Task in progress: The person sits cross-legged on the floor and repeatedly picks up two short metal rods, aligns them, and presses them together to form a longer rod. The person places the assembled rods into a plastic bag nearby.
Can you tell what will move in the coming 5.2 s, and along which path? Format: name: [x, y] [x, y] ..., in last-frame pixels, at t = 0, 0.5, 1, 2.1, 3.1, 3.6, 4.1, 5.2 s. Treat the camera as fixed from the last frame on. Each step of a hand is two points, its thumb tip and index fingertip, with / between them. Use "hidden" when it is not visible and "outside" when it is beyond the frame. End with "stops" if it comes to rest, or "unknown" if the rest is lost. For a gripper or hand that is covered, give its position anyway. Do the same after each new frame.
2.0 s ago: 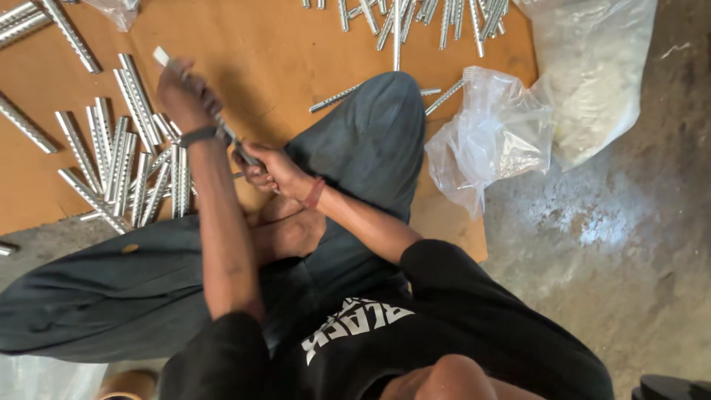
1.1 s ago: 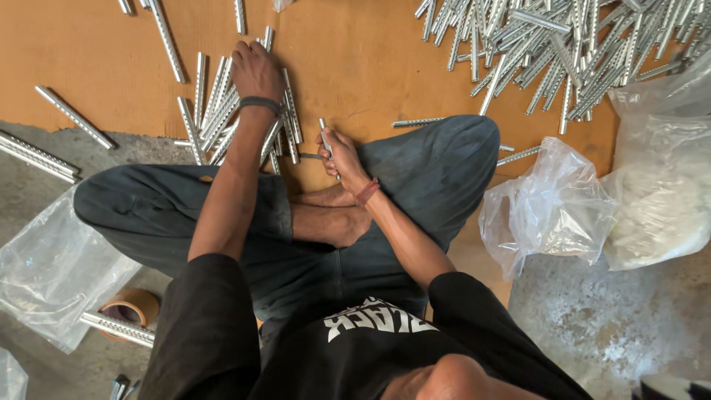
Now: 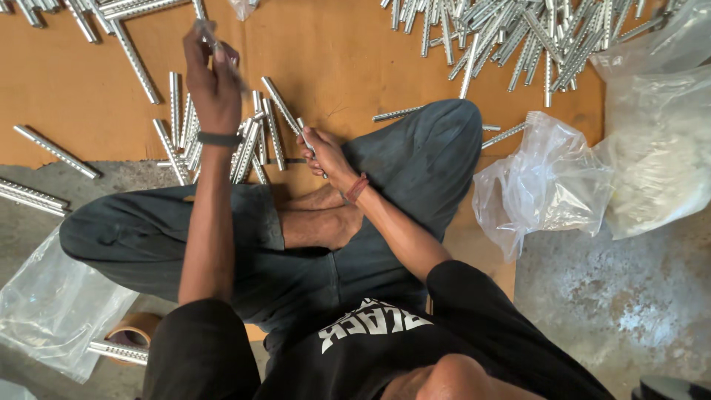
short metal punch tool: [312, 148] [300, 144] [299, 141] hidden [307, 150] [316, 167] [319, 158] [314, 150]
perforated silver metal rod: [223, 60] [243, 70] [247, 101] hidden hidden hidden hidden hidden
perforated silver metal rod: [282, 106] [282, 106] [282, 106] [282, 106] [262, 105] [245, 85] hidden hidden
perforated silver metal rod: [273, 133] [273, 133] [273, 133] [273, 133] [273, 133] [273, 133] [273, 133] [266, 94]
left hand: [224, 57]/[219, 40] [261, 94]/[215, 73] [236, 92]/[250, 92] unknown
right hand: [307, 129]/[301, 144] [294, 142]/[295, 150] [295, 143]/[303, 149] [318, 147]/[317, 160] [302, 147]/[309, 157] [314, 144]/[310, 162] [317, 138]/[310, 153] [311, 134]/[307, 150]

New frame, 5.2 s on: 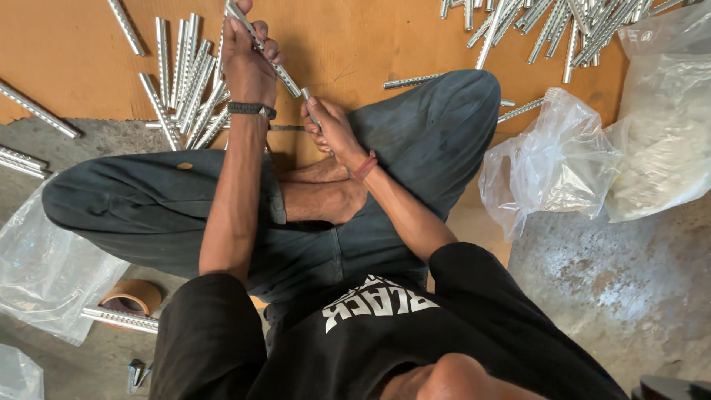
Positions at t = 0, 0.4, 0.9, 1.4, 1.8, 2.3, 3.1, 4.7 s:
short metal punch tool: [315, 117] [315, 118] [317, 138] [316, 128] [317, 128] [316, 126] [305, 103] [302, 111]
perforated silver metal rod: hidden hidden hidden hidden hidden [243, 46] [240, 27] hidden
left hand: [233, 22]/[245, 9] [232, 36]/[250, 29] [229, 17]/[251, 26] unknown
right hand: [313, 99]/[308, 117] [305, 111]/[309, 118] [312, 109]/[304, 130] [314, 107]/[310, 125] [314, 104]/[306, 122] [312, 102]/[305, 120] [304, 100]/[301, 116] [300, 107]/[303, 124]

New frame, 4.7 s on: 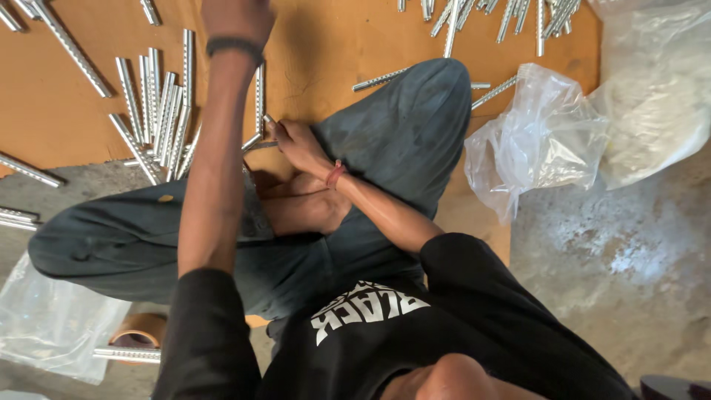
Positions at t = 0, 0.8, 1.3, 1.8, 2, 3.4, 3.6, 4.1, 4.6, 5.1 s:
short metal punch tool: [273, 126] [285, 127] [287, 141] [289, 139] [289, 138] [282, 156] [277, 154] [316, 122] [272, 138] [278, 141]
perforated silver metal rod: [260, 98] [239, 79] [208, 68] hidden hidden hidden hidden hidden hidden hidden
perforated silver metal rod: [242, 148] [242, 148] [242, 148] [242, 148] [242, 148] [242, 148] [242, 148] [237, 160] [198, 96] [211, 105]
right hand: [271, 123]/[277, 138] [275, 125]/[281, 129] [285, 123]/[281, 142] [285, 120]/[279, 136] [283, 119]/[276, 135] [275, 141]/[276, 162] [273, 137]/[271, 156] [322, 100]/[308, 110] [269, 136]/[273, 148] [269, 137]/[276, 142]

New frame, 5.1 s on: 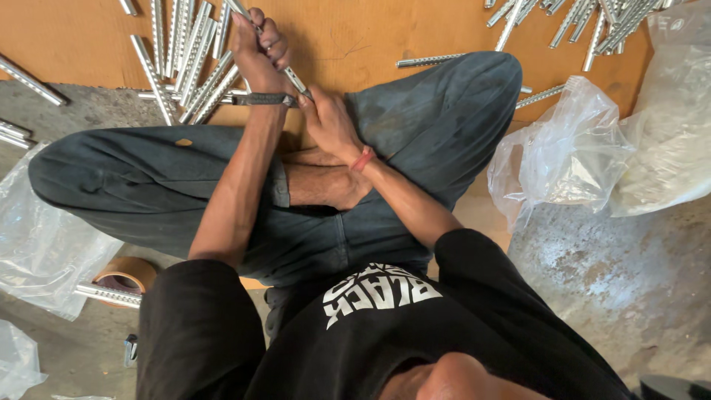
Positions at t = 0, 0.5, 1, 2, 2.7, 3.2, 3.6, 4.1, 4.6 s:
short metal punch tool: [310, 102] [308, 123] [316, 112] [322, 71] [313, 108] [315, 111] [319, 106] [316, 109] [325, 63]
perforated silver metal rod: [268, 48] outside hidden hidden hidden hidden hidden hidden hidden
perforated silver metal rod: [260, 106] [260, 106] [260, 106] [269, 61] [261, 71] [315, 0] hidden hidden hidden
perforated silver metal rod: hidden hidden hidden hidden hidden hidden hidden [218, 19] [269, 54]
left hand: [228, 14]/[255, 24] outside [304, 25]/[282, 11] [298, 72]/[282, 72] [289, 89]/[280, 87] [341, 2]/outside unknown
right hand: [302, 96]/[307, 103] [309, 103]/[311, 128] [317, 87]/[309, 108] [320, 74]/[319, 77] [306, 100]/[310, 116] [311, 89]/[303, 108] [317, 82]/[307, 104] [311, 84]/[303, 106] [323, 68]/[317, 67]

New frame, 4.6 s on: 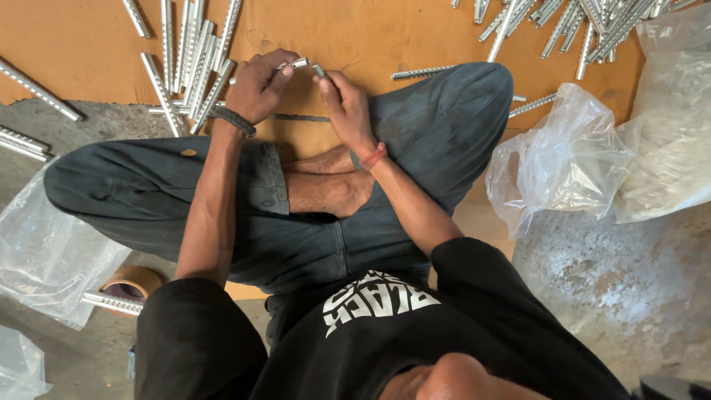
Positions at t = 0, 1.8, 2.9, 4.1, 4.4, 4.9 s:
short metal punch tool: [323, 78] [312, 103] [306, 103] [318, 118] [317, 121] [331, 71]
perforated silver metal rod: hidden hidden hidden hidden [228, 21] [267, 44]
left hand: [290, 69]/[293, 62] [275, 3]/[268, 7] [225, 43]/[239, 51] unknown
right hand: [321, 82]/[316, 82] [313, 102]/[314, 119] [303, 102]/[309, 111] [315, 95]/[309, 114] [314, 95]/[307, 115] [324, 75]/[327, 81]

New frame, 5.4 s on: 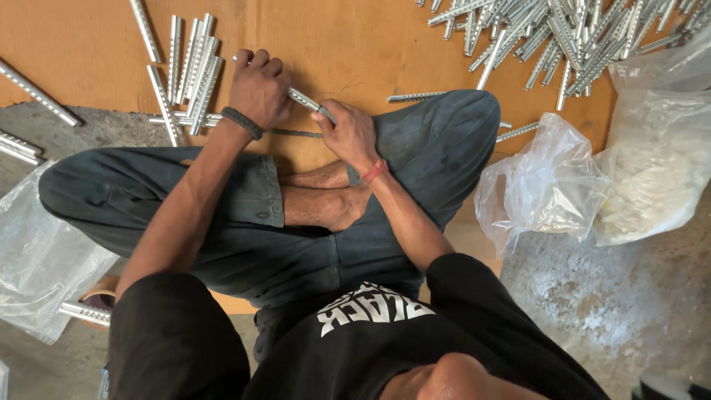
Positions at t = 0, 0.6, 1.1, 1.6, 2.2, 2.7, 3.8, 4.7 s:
short metal punch tool: [328, 116] [320, 138] [325, 136] [306, 118] [307, 125] [301, 145] [300, 113] [321, 102]
perforated silver metal rod: hidden hidden hidden [242, 68] [265, 88] [226, 64] hidden hidden
perforated silver metal rod: hidden hidden hidden hidden hidden hidden [246, 43] [271, 68]
right hand: [313, 115]/[320, 114] [317, 118]/[313, 134] [326, 112]/[318, 130] [303, 117]/[302, 132] [295, 125]/[302, 129] [295, 127]/[292, 145] [298, 108]/[297, 124] [312, 103]/[312, 102]

